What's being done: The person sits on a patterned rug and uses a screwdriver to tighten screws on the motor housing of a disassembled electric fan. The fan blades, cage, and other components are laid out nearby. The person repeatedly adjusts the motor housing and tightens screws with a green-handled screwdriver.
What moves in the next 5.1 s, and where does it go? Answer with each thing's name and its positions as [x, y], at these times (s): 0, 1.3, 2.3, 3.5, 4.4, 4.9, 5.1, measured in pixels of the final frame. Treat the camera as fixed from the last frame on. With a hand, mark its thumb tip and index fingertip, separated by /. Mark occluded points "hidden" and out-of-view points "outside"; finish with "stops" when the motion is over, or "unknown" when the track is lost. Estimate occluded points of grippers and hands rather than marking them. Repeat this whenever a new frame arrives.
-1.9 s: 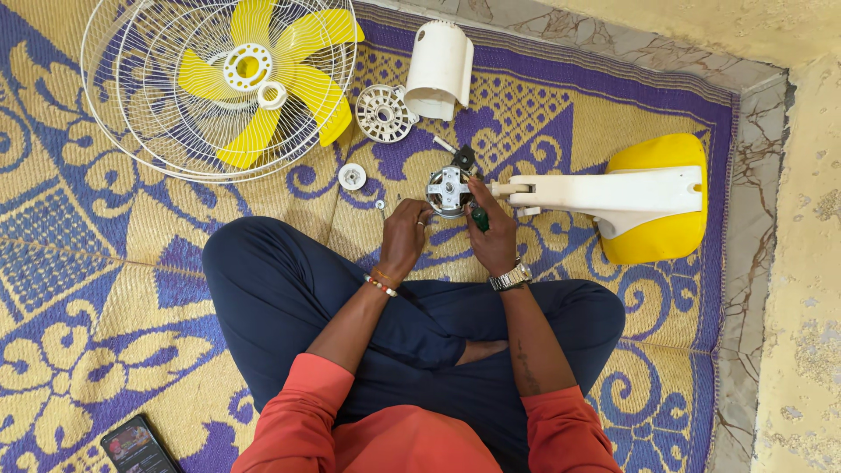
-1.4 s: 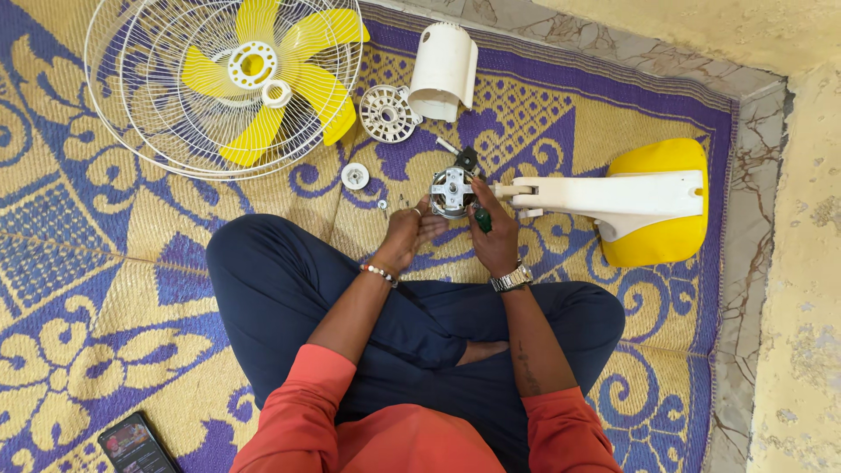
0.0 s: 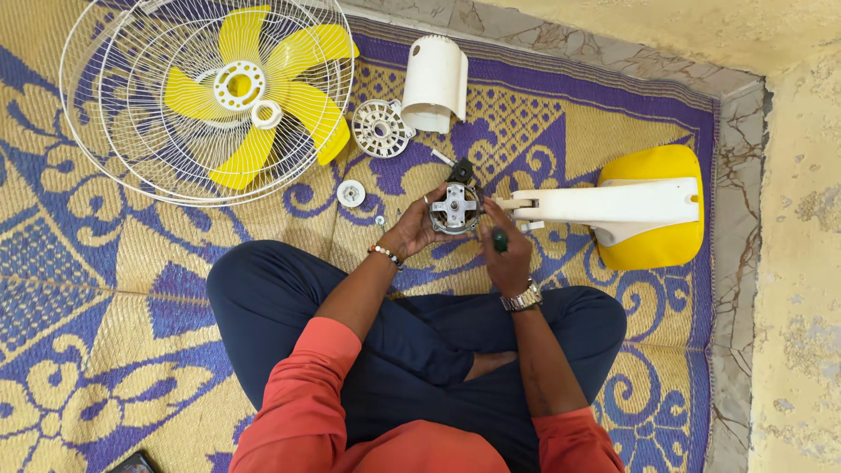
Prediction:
green-handled screwdriver: [498, 238] [500, 251] [469, 223] [441, 230] [434, 228] [428, 230] [427, 227]
metal fan motor on white and yellow stand: [455, 208] [438, 208] [429, 205] stops
left hand: [440, 185]/[462, 192] [420, 190]/[435, 201] [414, 183]/[434, 191] [413, 185]/[432, 195] stops
right hand: [483, 228]/[489, 206] [493, 251]/[536, 227] [446, 214]/[490, 198] [429, 227]/[460, 199] [423, 214]/[441, 189] [416, 225]/[434, 205] [438, 220]/[437, 196]

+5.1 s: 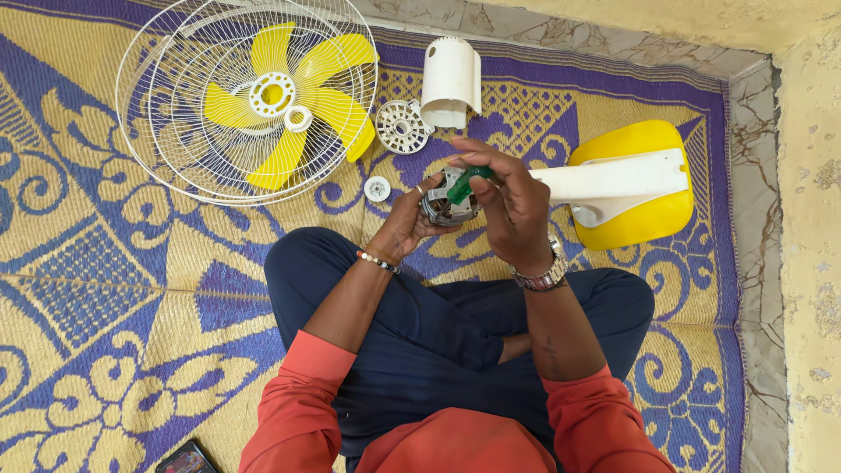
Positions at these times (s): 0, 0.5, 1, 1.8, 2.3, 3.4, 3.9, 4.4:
right hand: [472, 180]/[470, 158] [476, 183]/[471, 164] [461, 191]/[476, 163] [474, 185]/[471, 158] [474, 180]/[469, 157] [454, 196]/[466, 168] [471, 191]/[468, 163] [454, 201]/[467, 174]

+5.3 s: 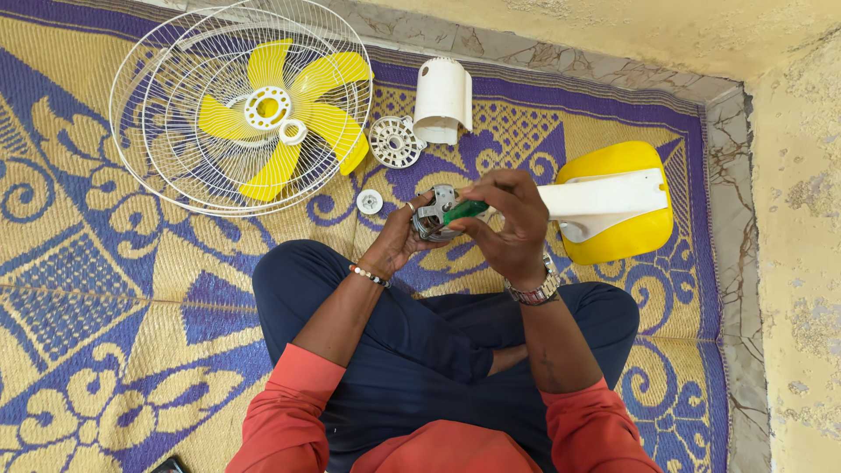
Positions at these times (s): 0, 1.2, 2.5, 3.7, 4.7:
right hand: [453, 222]/[469, 191] [465, 208]/[478, 179] [455, 227]/[470, 192] [456, 222]/[471, 196] [458, 217]/[471, 192]

